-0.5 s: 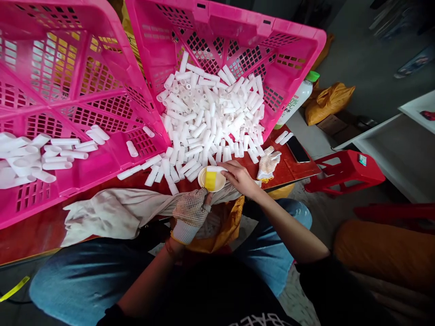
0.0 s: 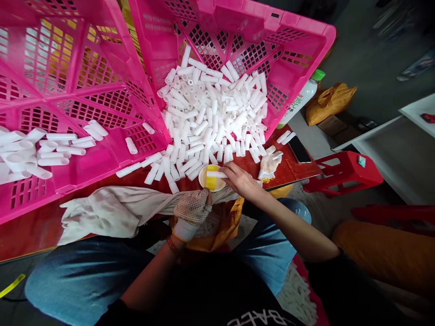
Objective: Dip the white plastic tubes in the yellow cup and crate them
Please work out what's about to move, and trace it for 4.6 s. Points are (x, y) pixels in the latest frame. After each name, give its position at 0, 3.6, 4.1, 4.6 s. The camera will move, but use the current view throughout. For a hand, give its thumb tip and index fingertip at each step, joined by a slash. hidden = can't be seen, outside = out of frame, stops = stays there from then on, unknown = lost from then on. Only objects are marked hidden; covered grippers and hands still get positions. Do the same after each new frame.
white plastic tube: (216, 175) (210, 228) hidden hidden
left hand: (210, 196)/(208, 195) (208, 247)/(213, 215) (226, 231)/(222, 219) (214, 236)/(214, 228)
right hand: (222, 178)/(214, 170) (217, 241)/(199, 217) (185, 271)/(175, 249) (247, 154)/(249, 155)

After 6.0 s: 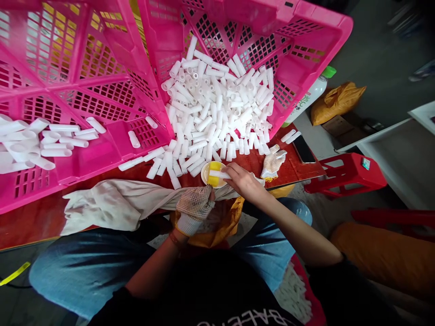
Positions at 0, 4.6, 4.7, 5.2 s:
left hand: (211, 190)/(209, 194) (176, 209)/(178, 204) (176, 209)/(178, 200) (199, 200)/(199, 197)
right hand: (224, 178)/(218, 172) (181, 197)/(188, 193) (169, 189)/(179, 185) (226, 171)/(222, 168)

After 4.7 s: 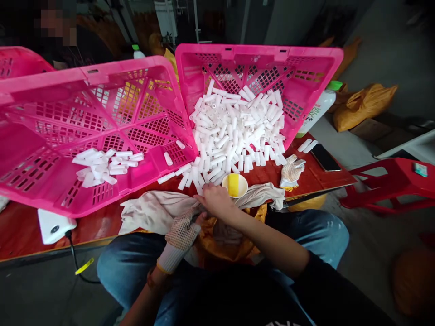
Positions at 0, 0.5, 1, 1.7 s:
white plastic tube: hidden (244, 175) (238, 187) (236, 187)
left hand: (203, 214)/(204, 208) (222, 206)/(222, 205) (231, 204)/(231, 203) (231, 202)/(230, 202)
right hand: (196, 197)/(204, 194) (244, 179)/(241, 177) (244, 191)/(236, 186) (243, 192)/(236, 188)

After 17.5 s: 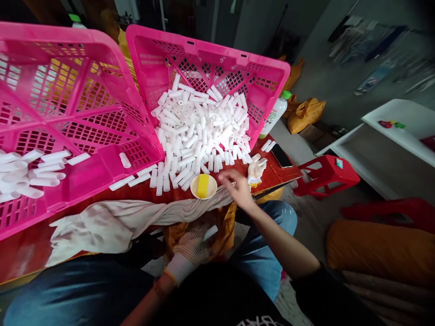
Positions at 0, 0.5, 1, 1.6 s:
white plastic tube: hidden (217, 161) (213, 178) (206, 191)
right hand: (217, 180)/(213, 182) (215, 166)/(219, 164) (217, 180)/(212, 177) (213, 196)/(206, 191)

